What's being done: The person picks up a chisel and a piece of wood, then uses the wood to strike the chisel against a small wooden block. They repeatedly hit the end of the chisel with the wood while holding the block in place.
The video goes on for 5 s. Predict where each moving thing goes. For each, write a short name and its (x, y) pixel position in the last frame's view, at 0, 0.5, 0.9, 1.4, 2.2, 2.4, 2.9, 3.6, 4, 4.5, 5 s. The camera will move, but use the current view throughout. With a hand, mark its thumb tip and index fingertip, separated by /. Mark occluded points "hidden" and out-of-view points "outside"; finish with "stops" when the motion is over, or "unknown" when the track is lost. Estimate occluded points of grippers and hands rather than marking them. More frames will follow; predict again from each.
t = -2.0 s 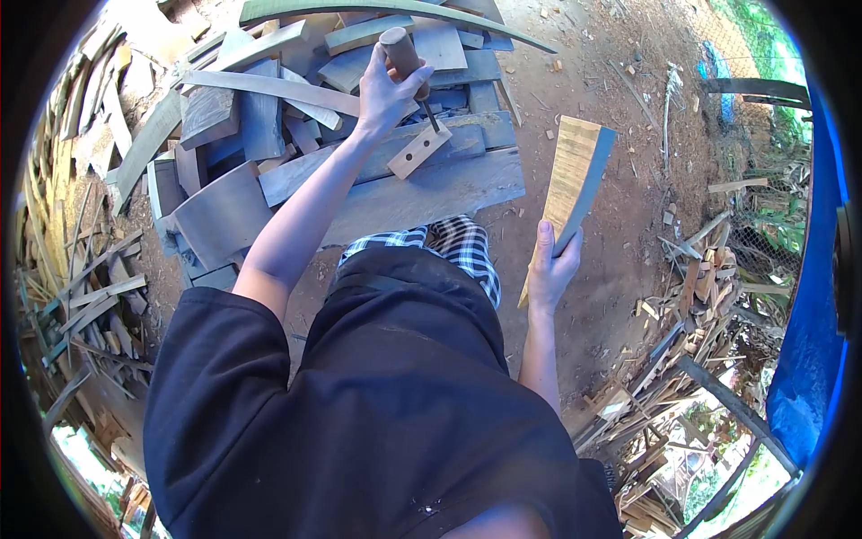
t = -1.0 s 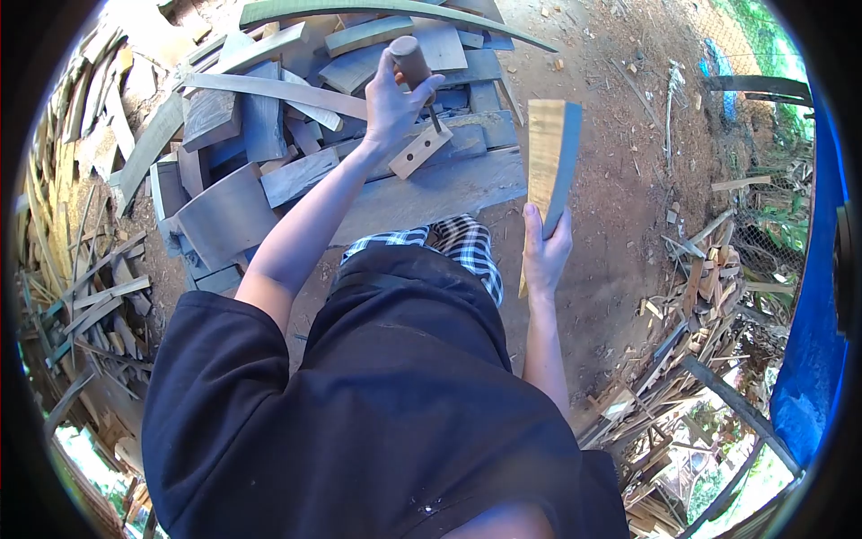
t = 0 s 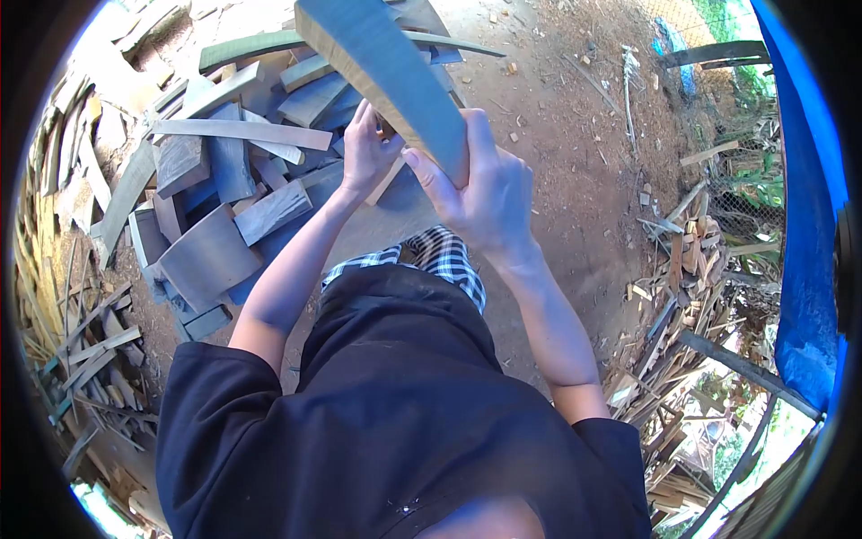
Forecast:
wooden-handled chisel: (385, 129) (375, 136) (346, 128) (392, 96) (486, 199) (480, 186) (467, 155) (464, 158) (460, 158) (418, 110) (352, 113)
long tapered wooden wedge: (401, 89) (395, 115) (469, 161) (502, 187) (529, 212) (527, 208) (580, 167) (513, 143) (557, 143) (503, 175) (508, 182)
left hand: (410, 133)/(399, 110) (406, 134)/(393, 111) (359, 121)/(342, 113) (436, 91)/(398, 66) (495, 209)/(500, 196) (490, 198)/(495, 182) (493, 156)/(477, 150) (482, 166)/(476, 149) (477, 166)/(470, 152) (456, 110)/(439, 114) (342, 80)/(320, 81)
right hand: (407, 158)/(448, 136) (413, 167)/(446, 144) (462, 196)/(479, 192) (494, 216)/(495, 220) (525, 230)/(515, 236) (523, 226)/(513, 233) (560, 207)/(557, 207) (499, 191)/(517, 188) (525, 199)/(544, 188) (494, 216)/(509, 216) (498, 220)/(509, 222)

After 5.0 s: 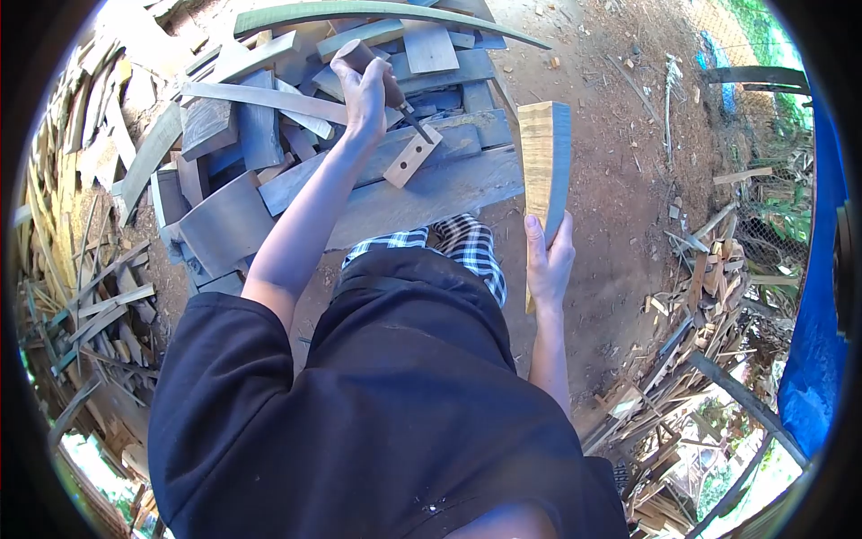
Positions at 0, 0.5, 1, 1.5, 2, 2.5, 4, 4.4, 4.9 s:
wooden-handled chisel: (389, 89) (386, 87) (383, 91) (408, 87) (434, 96) (426, 101) (491, 102) (535, 198) (528, 181)
long tapered wooden wedge: (545, 178) (530, 173) (532, 177) (535, 140) (472, 64) (453, 75) (556, 181) (571, 206) (560, 196)
left hand: (382, 54)/(358, 53) (391, 65)/(360, 55) (387, 69)/(355, 59) (436, 88)/(409, 66) (459, 110)/(447, 85) (455, 112)/(443, 89) (521, 115)/(515, 98) (537, 211)/(540, 195) (533, 195)/(531, 178)
right hand: (531, 216)/(541, 219) (517, 215)/(533, 210) (520, 217)/(537, 212) (521, 187)/(535, 183) (466, 130)/(502, 106) (453, 144)/(494, 128) (538, 206)/(543, 215) (556, 226)/(555, 234) (542, 217)/(543, 225)

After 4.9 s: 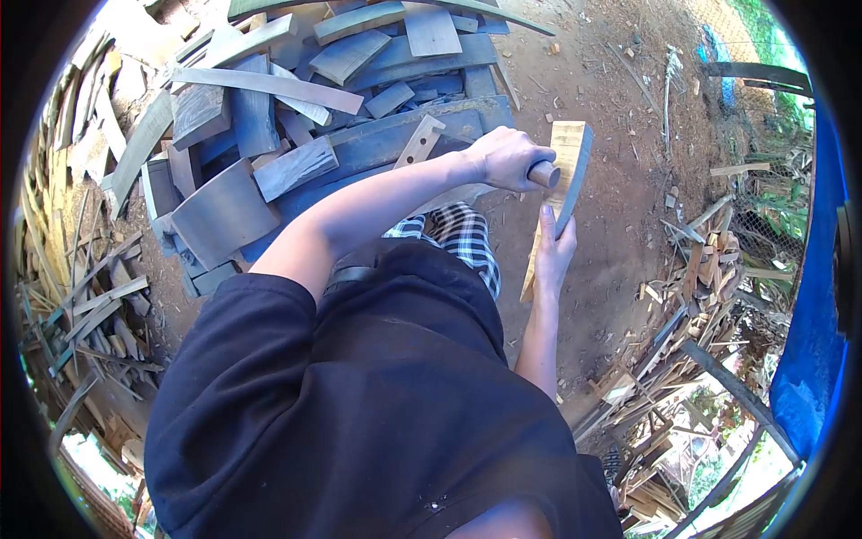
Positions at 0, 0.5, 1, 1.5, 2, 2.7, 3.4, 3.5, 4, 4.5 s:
wooden-handled chisel: (533, 170) (529, 149) (519, 129) (510, 127) (511, 124) (515, 142) (404, 62) (405, 61) (423, 64) (424, 66)
long tapered wooden wedge: (564, 186) (674, 184) (650, 142) (538, 123) (595, 121) (546, 137) (577, 167) (577, 168) (573, 169) (563, 165)
left hand: (538, 184)/(536, 167) (537, 170)/(535, 149) (534, 147)/(530, 126) (530, 143)/(524, 123) (526, 142)/(521, 119) (530, 160)/(528, 133) (419, 45)/(408, 27) (421, 43)/(407, 25) (442, 47)/(427, 28) (448, 49)/(431, 27)
right hand: (547, 207)/(546, 214) (623, 219)/(631, 207) (581, 199)/(600, 193) (523, 172)/(542, 167) (546, 182)/(570, 176) (528, 183)/(541, 184) (555, 205)/(557, 208) (554, 205)/(560, 210) (552, 205)/(554, 210) (545, 198)/(547, 204)

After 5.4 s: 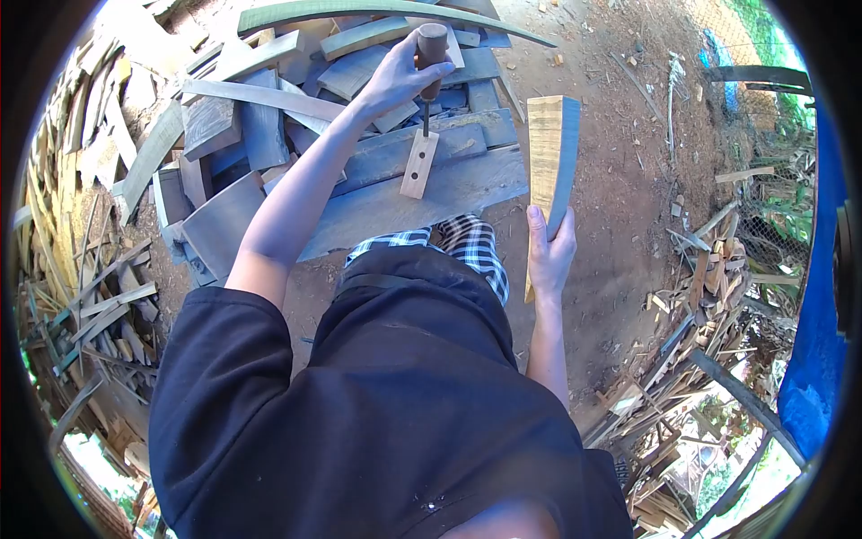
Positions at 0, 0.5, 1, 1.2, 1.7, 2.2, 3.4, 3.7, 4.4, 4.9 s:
wooden-handled chisel: (430, 84) (434, 90) (433, 88) (430, 89) (439, 84) (441, 85) (441, 83) (441, 85) (447, 91) (452, 93)
long tapered wooden wedge: (551, 170) (548, 167) (545, 168) (544, 168) (541, 164) (537, 162) (532, 159) (534, 147) (483, 77) (497, 88)
left hand: (453, 69)/(442, 44) (459, 75)/(450, 53) (456, 74)/(446, 44) (453, 74)/(444, 46) (465, 84)/(457, 62) (466, 87)/(458, 62) (467, 84)/(458, 61) (468, 86)/(460, 64) (473, 105)/(471, 73) (475, 105)/(470, 76)
right hand: (533, 205)/(544, 212) (532, 204)/(542, 209) (529, 204)/(541, 211) (528, 203)/(539, 210) (525, 200)/(537, 206) (522, 199)/(532, 202) (519, 197)/(529, 203) (523, 186)/(535, 192) (484, 125)/(522, 121) (494, 145)/(521, 139)

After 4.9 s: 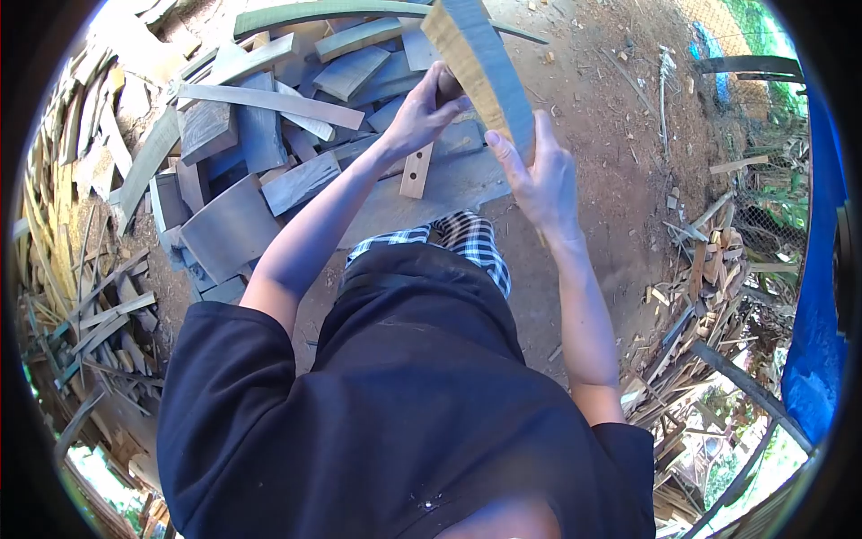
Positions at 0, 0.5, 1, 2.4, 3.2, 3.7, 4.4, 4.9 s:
wooden-handled chisel: (447, 89) (440, 72) (496, 223) (472, 143) (457, 125) (450, 123) (462, 129) (468, 132)
long tapered wooden wedge: (492, 81) (538, 162) (560, 174) (541, 172) (564, 135) (549, 86) (579, 100) (496, 121)
small wooden block with holes: (418, 167) (418, 167) (417, 164) (413, 144) stops
left hand: (470, 100)/(464, 72) (483, 75)/(447, 58) (500, 238)/(515, 219) (489, 159)/(485, 138) (486, 125)/(465, 118) (475, 128)/(462, 117) (488, 133)/(476, 119) (499, 136)/(485, 119)
right hand: (491, 136)/(517, 130) (527, 199)/(537, 202) (550, 201)/(548, 208) (531, 200)/(536, 210) (544, 175)/(548, 178) (511, 170)/(537, 152) (503, 171)/(531, 159) (495, 178)/(518, 166)

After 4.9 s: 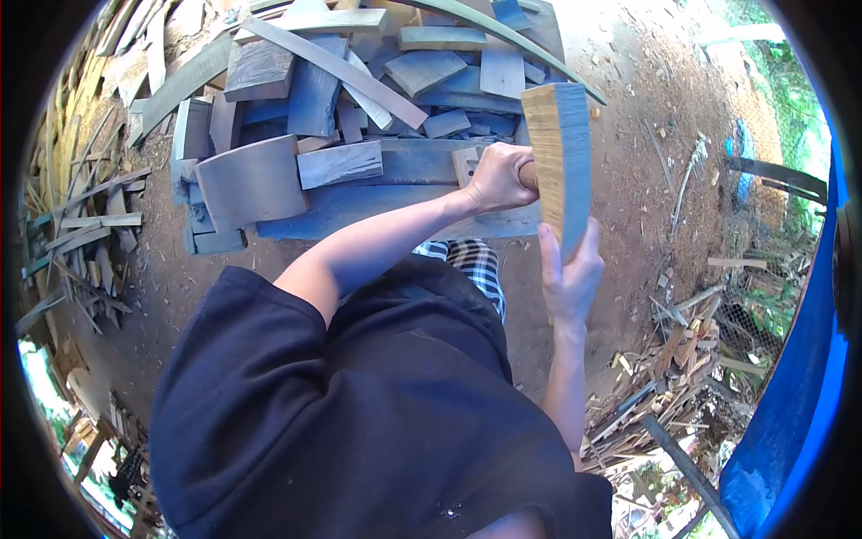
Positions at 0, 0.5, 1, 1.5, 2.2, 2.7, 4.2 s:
wooden-handled chisel: (529, 174) (515, 137) (521, 106) (547, 133) (543, 136) (541, 132) (520, 133)
long tapered wooden wedge: (563, 175) (573, 183) (583, 212) (581, 214) (581, 216) (580, 216) (572, 145)
small wooden block with holes: (467, 170) (481, 192) (497, 187) (516, 193) stops
left hand: (556, 187)/(548, 167) (538, 148)/(538, 139) (542, 122)/(537, 88) (564, 154)/(565, 117) (559, 163)/(560, 118) (557, 156)/(558, 115) (537, 152)/(530, 125)
right hand: (546, 227)/(567, 222) (553, 234)/(568, 235) (563, 248)/(567, 255) (560, 250)/(562, 252) (561, 249)/(561, 254) (561, 250)/(563, 258) (558, 198)/(572, 198)

